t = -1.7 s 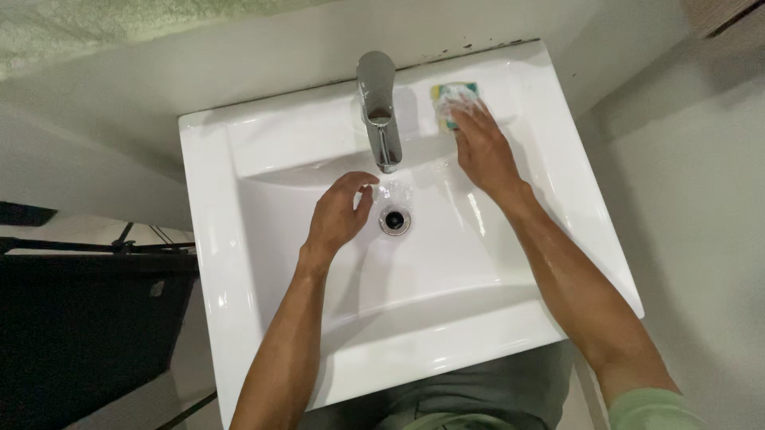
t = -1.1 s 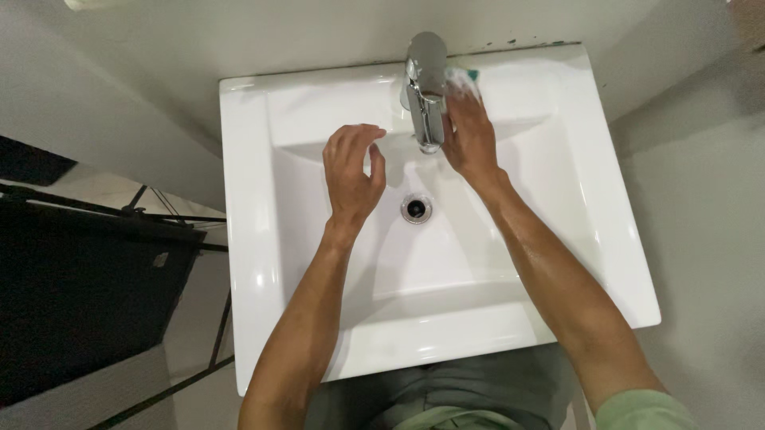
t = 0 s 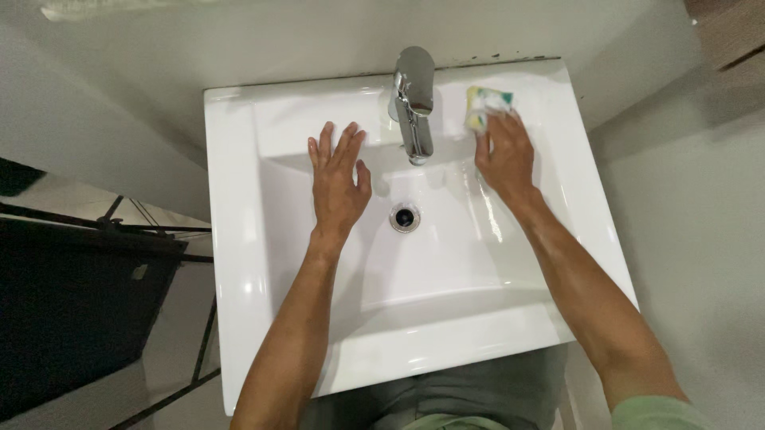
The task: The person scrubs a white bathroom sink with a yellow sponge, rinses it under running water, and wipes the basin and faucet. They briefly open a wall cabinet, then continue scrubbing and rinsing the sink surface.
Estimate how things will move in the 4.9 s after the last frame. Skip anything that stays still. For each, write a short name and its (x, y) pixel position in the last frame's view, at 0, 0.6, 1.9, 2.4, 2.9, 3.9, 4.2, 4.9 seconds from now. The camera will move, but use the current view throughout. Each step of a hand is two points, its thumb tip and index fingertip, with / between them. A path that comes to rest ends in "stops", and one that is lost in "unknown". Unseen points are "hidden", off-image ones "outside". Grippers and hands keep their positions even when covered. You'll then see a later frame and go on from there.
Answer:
yellow and green sponge: (489, 109) (510, 95) (522, 107) (544, 97) (541, 109) (548, 132) (547, 132) (554, 138)
left hand: (358, 164)/(362, 134) (364, 165)/(367, 130) (369, 173)/(367, 123) stops
right hand: (487, 127)/(488, 112) (497, 115)/(498, 103) (524, 133)/(526, 106) (524, 122)/(551, 89) (527, 137)/(541, 115) (533, 157)/(549, 130) (534, 157)/(549, 132) (538, 159)/(557, 132)

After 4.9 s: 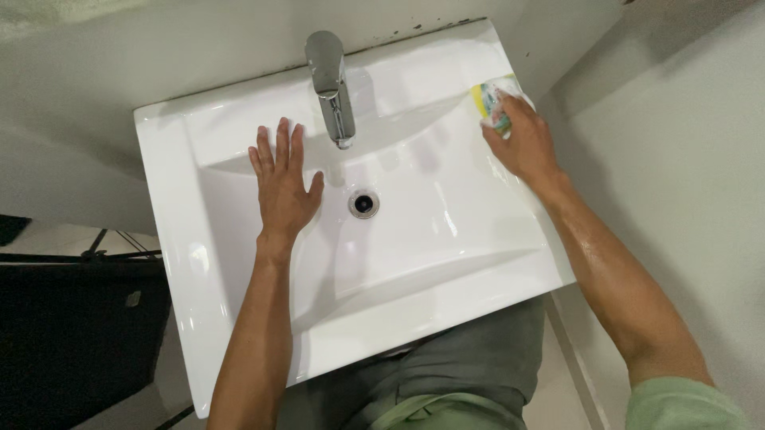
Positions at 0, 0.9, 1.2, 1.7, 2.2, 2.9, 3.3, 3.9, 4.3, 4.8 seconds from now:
yellow and green sponge: (496, 102) (491, 106) (498, 121) (485, 112) (415, 168) (391, 182) (390, 183) (390, 195) (383, 196) (376, 205)
left hand: (319, 176)/(298, 127) (319, 176)/(299, 128) (319, 177)/(298, 129) (318, 180)/(298, 133) (320, 183)/(298, 138) (320, 186)/(294, 142) (320, 187)/(295, 142) (330, 199)/(337, 192) (376, 220)/(367, 203) (363, 217)/(356, 207)
right hand: (485, 126)/(498, 95) (483, 137)/(493, 107) (486, 146)/(496, 134) (487, 141)/(486, 118) (426, 186)/(415, 171) (406, 198)/(391, 187) (399, 198)/(389, 186) (408, 205)/(387, 185) (384, 209)/(382, 189) (373, 222)/(371, 199)

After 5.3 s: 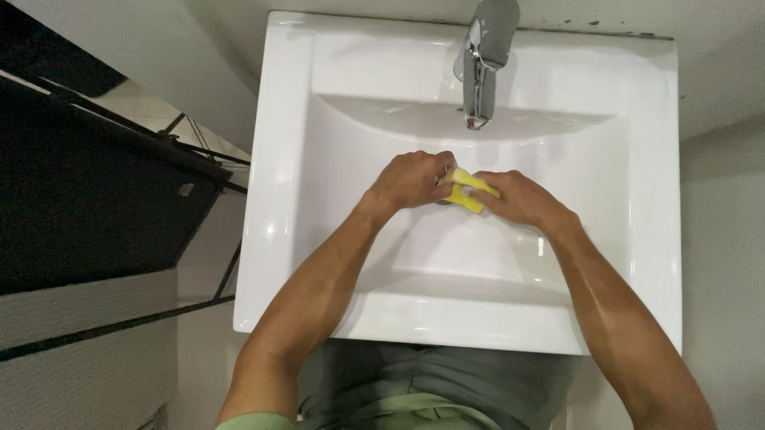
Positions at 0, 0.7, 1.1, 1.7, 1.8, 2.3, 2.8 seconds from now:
left hand: (447, 190)/(446, 173) (456, 202)/(450, 164) (460, 176)/(443, 175) (463, 168)/(437, 205) (465, 177)/(440, 206) (457, 199)/(461, 183) (451, 201)/(449, 187)
right hand: (470, 194)/(474, 193) (476, 182)/(469, 176) (465, 211)/(467, 180) (472, 197)/(465, 177) (472, 200)/(467, 176) (469, 207)/(468, 176) (471, 204)/(466, 188)

